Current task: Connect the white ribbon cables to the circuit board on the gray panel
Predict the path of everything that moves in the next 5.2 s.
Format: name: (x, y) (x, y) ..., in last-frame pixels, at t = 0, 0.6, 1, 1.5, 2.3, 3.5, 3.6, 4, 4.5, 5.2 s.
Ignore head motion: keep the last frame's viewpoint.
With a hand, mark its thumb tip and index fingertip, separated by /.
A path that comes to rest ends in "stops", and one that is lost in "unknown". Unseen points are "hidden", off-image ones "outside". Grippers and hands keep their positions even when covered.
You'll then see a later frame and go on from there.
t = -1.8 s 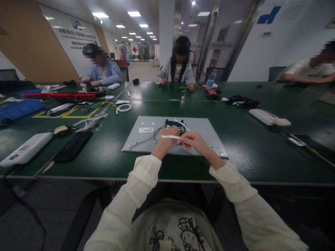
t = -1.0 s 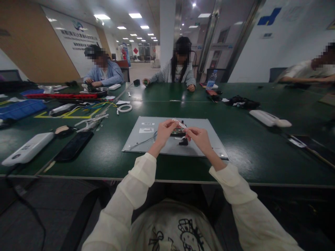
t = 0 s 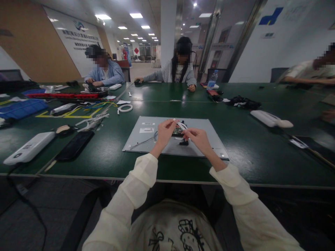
white ribbon strip: (180, 125) (177, 124) (176, 125) (157, 127) (155, 130) (156, 131) (156, 130) (156, 133) stops
left hand: (178, 121)/(179, 121) (172, 117)/(173, 116) (172, 119)/(173, 120) (156, 121)/(156, 127) (157, 125)/(155, 129) (158, 125)/(155, 131) (158, 125)/(155, 131) (157, 129)/(156, 130) stops
right hand: (185, 132)/(182, 134) (185, 130)/(182, 126) (181, 129)/(179, 123) (162, 134)/(158, 133) (160, 137)/(158, 136) (160, 137)/(160, 138) (159, 137)/(160, 138) (158, 138)/(158, 138) (157, 138)/(158, 139) (158, 142)/(159, 144)

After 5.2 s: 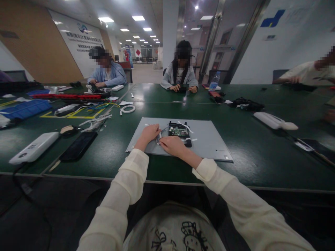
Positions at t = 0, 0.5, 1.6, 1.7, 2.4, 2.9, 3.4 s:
gray panel: (178, 139) (178, 139) (219, 135) (227, 135) (253, 142) (255, 141) (258, 142)
white ribbon strip: (160, 135) (159, 133) (192, 118) (192, 118) hidden hidden hidden
left hand: (160, 130)/(158, 130) (156, 128)/(155, 128) (153, 125)/(152, 127) (153, 125)/(152, 127) (154, 127)/(153, 128) stops
right hand: (161, 144)/(163, 146) (161, 148)/(159, 147) (182, 128)/(182, 123) (189, 126)/(189, 122) (212, 126)/(210, 121) (217, 124)/(216, 122) (221, 126)/(222, 124)

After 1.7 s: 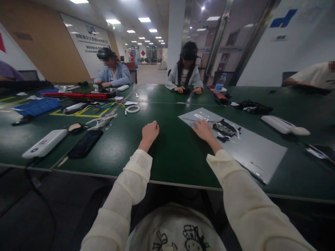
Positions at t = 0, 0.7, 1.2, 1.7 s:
gray panel: (233, 138) (260, 146) (263, 146) (266, 146)
right hand: (193, 127)/(193, 123) (217, 129)/(215, 123) (223, 127)/(222, 124) (227, 129)/(227, 127)

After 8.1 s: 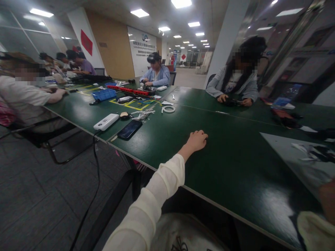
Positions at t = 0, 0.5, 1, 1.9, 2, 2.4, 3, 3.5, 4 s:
gray panel: (306, 162) (306, 162) (306, 162) (306, 162) (306, 162) (306, 162) outside outside (321, 188)
circuit board in black frame with wires: (320, 153) (300, 140) (232, 138) (202, 137) (203, 137) (203, 138) (204, 138) (202, 139) (201, 138)
white ribbon strip: hidden hidden (206, 130) (179, 129) stops
left hand: (206, 140)/(208, 138) (206, 140)/(208, 139) (201, 129)/(205, 125) (205, 134)/(204, 135) (205, 134)/(203, 136) (206, 135)/(203, 138) (207, 138)/(204, 138) (194, 136)/(200, 133) (194, 145)/(198, 138)

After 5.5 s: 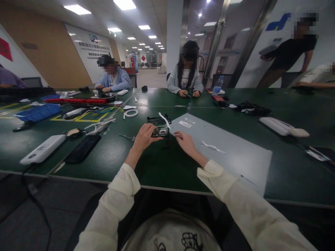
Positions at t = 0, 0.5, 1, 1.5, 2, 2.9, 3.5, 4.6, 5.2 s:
gray panel: (222, 148) (208, 150) (203, 150) (202, 150) (192, 151) (178, 150) stops
circuit board in black frame with wires: (160, 128) (161, 127) (166, 137) (169, 138) (168, 136) (170, 136) (170, 137) (178, 142) (178, 143)
white ribbon strip: (213, 147) (213, 147) (213, 147) (213, 147) (213, 147) hidden hidden (191, 145) (192, 144)
left hand: (162, 139)/(157, 130) (163, 137)/(159, 129) (167, 141)/(164, 137) (168, 142)/(167, 140) (166, 140)/(168, 139) (166, 142)/(168, 140) (167, 141)/(169, 140) (182, 150)/(180, 145) (179, 149)/(178, 148)
right hand: (178, 137)/(173, 135) (167, 150)/(160, 149) (169, 149)/(166, 152) (170, 154)/(168, 151) (163, 169)/(158, 153) (174, 157)/(173, 158) (179, 151)/(179, 152) (195, 138)/(193, 140) (195, 137)/(193, 139)

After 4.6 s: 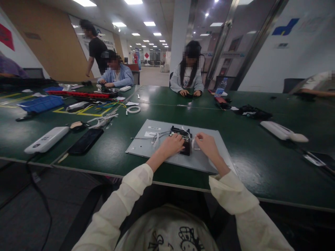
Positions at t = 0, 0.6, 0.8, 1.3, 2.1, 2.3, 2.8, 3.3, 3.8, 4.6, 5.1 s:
white ribbon strip: (183, 131) (183, 131) (183, 131) (183, 131) (183, 131) (183, 131) (183, 130) (182, 126) (180, 124) (180, 126) (182, 127)
left hand: (184, 148)/(182, 143) (181, 146)/(180, 146) (180, 147)/(179, 146) (181, 147)/(179, 146) (179, 146)/(178, 145) (179, 145)/(178, 144) (179, 131)/(179, 133) (179, 132)/(179, 133) (176, 120)/(178, 124) (174, 119)/(173, 121) (173, 119)/(172, 120)
right hand: (196, 137)/(195, 139) (197, 135)/(195, 137) (197, 134)/(194, 137) (194, 138)/(193, 134) (191, 137)/(189, 132) (191, 137)/(189, 132) (185, 132)/(187, 135) (188, 130)/(188, 132) (186, 130)/(185, 131) (184, 130)/(184, 132) (190, 123)/(185, 125)

